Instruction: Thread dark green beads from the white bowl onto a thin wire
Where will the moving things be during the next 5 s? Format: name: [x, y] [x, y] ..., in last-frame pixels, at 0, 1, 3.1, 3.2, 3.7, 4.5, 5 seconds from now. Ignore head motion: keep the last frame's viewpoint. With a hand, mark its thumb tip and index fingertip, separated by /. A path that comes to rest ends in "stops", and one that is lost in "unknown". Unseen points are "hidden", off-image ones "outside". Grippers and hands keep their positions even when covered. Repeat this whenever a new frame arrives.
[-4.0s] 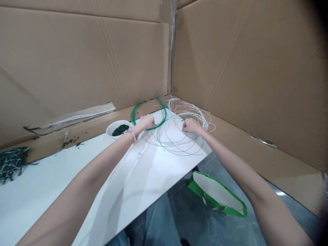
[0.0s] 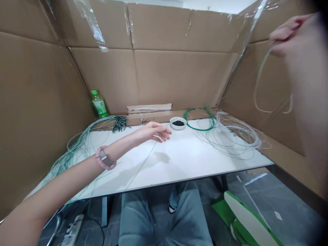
thin green and white wire: hidden [187, 106] [156, 95] [126, 102] [80, 170] [119, 175] [113, 185]
left hand: [169, 127]/[170, 135] [188, 113]/[190, 117] [108, 152]/[104, 168] [99, 160]/[98, 181] [93, 161]/[102, 160] [147, 164]/[156, 166] [152, 158]/[153, 163]

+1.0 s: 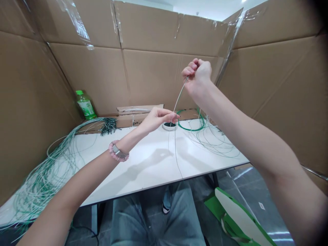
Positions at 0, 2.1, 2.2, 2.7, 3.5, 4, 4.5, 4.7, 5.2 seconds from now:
thin green and white wire: [175, 107] [144, 97] [111, 103] [56, 181] [105, 182] [98, 194] [96, 198] [97, 200] [102, 202]
left hand: [177, 114]/[179, 118] [93, 157]/[87, 176] [81, 168]/[79, 192] [73, 169]/[84, 167] [137, 168]/[146, 169] [141, 162]/[143, 166] [144, 162]/[145, 165] [146, 161]/[148, 164] [149, 159]/[151, 163]

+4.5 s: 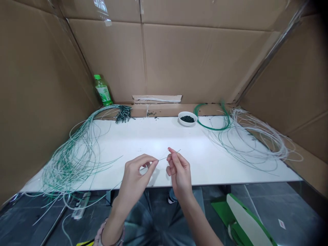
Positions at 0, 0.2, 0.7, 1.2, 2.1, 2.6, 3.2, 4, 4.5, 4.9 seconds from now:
thin green and white wire: [105, 195] [107, 198] [111, 200] [115, 197] [108, 165] [107, 164] [107, 165] stops
pinch of dark green beads: hidden hidden hidden hidden hidden [186, 114] [174, 130] stops
left hand: [157, 162]/[158, 165] [160, 161]/[162, 164] [163, 160]/[165, 164] [165, 154]/[166, 162] [152, 127]/[150, 132] [153, 132]/[152, 138] [156, 134]/[153, 139] stops
right hand: [172, 152]/[167, 150] [169, 154]/[164, 154] [163, 155]/[157, 155] [166, 150]/[162, 146] [185, 118]/[187, 118] [186, 115]/[187, 115] [176, 129]/[173, 131] [176, 129]/[175, 129] [176, 129]/[175, 129] [183, 118]/[180, 117]

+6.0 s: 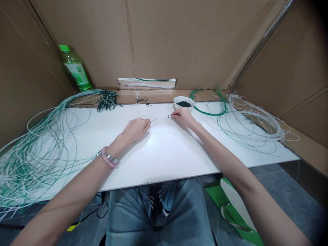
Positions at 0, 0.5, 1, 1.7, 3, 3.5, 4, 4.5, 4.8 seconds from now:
right hand: [173, 116]/[170, 117] [172, 117]/[171, 118] [172, 117]/[172, 119] [170, 116]/[171, 118] [185, 106]/[186, 104] [182, 102]/[181, 101] [173, 118]/[172, 119] stops

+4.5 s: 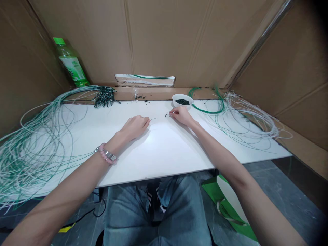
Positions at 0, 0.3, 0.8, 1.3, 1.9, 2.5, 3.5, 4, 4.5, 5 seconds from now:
thin green and white wire: [86, 156] [86, 156] [85, 158] [86, 158] [86, 157] [87, 158] [85, 158] [91, 154] [100, 156] [143, 144]
left hand: [147, 121]/[144, 128] [148, 121]/[144, 128] [148, 121]/[144, 127] [147, 120]/[144, 127] [148, 121]/[144, 127] [148, 120]/[145, 127] [147, 121]/[143, 127] [154, 113]/[151, 124] [161, 125]/[156, 133] [160, 116]/[160, 118]
right hand: [171, 114]/[169, 115] [171, 113]/[170, 114] [182, 104]/[183, 103] [180, 100]/[180, 100] [179, 100]/[178, 100] [174, 104]/[173, 105] [173, 113]/[171, 114] [156, 110]/[152, 112] [177, 99]/[178, 104] [167, 120]/[169, 123]

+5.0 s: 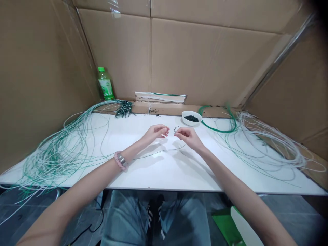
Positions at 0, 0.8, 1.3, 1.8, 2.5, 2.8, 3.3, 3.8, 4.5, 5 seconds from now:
thin green and white wire: [151, 154] [153, 156] [160, 152] [160, 153] [160, 153] [158, 145] [148, 133] [149, 132] [151, 133] [152, 136]
dark green bead: hidden hidden hidden hidden [177, 123] [180, 93] [166, 70] [170, 72] [172, 71] [172, 71]
left hand: [169, 130]/[169, 132] [172, 127]/[168, 131] [174, 131]/[173, 132] [176, 130]/[174, 133] [178, 123]/[177, 125] [179, 93]/[179, 97] [167, 65]/[168, 72] [170, 66]/[171, 72] [173, 69]/[173, 74] [172, 72]/[173, 73]
right hand: [175, 134]/[176, 137] [177, 131]/[178, 135] [183, 129]/[184, 131] [183, 129]/[183, 130] [185, 126]/[186, 127] [188, 95]/[188, 98] [173, 71]/[172, 72] [173, 73]/[173, 76] [175, 77]/[175, 75] [176, 74]/[175, 77]

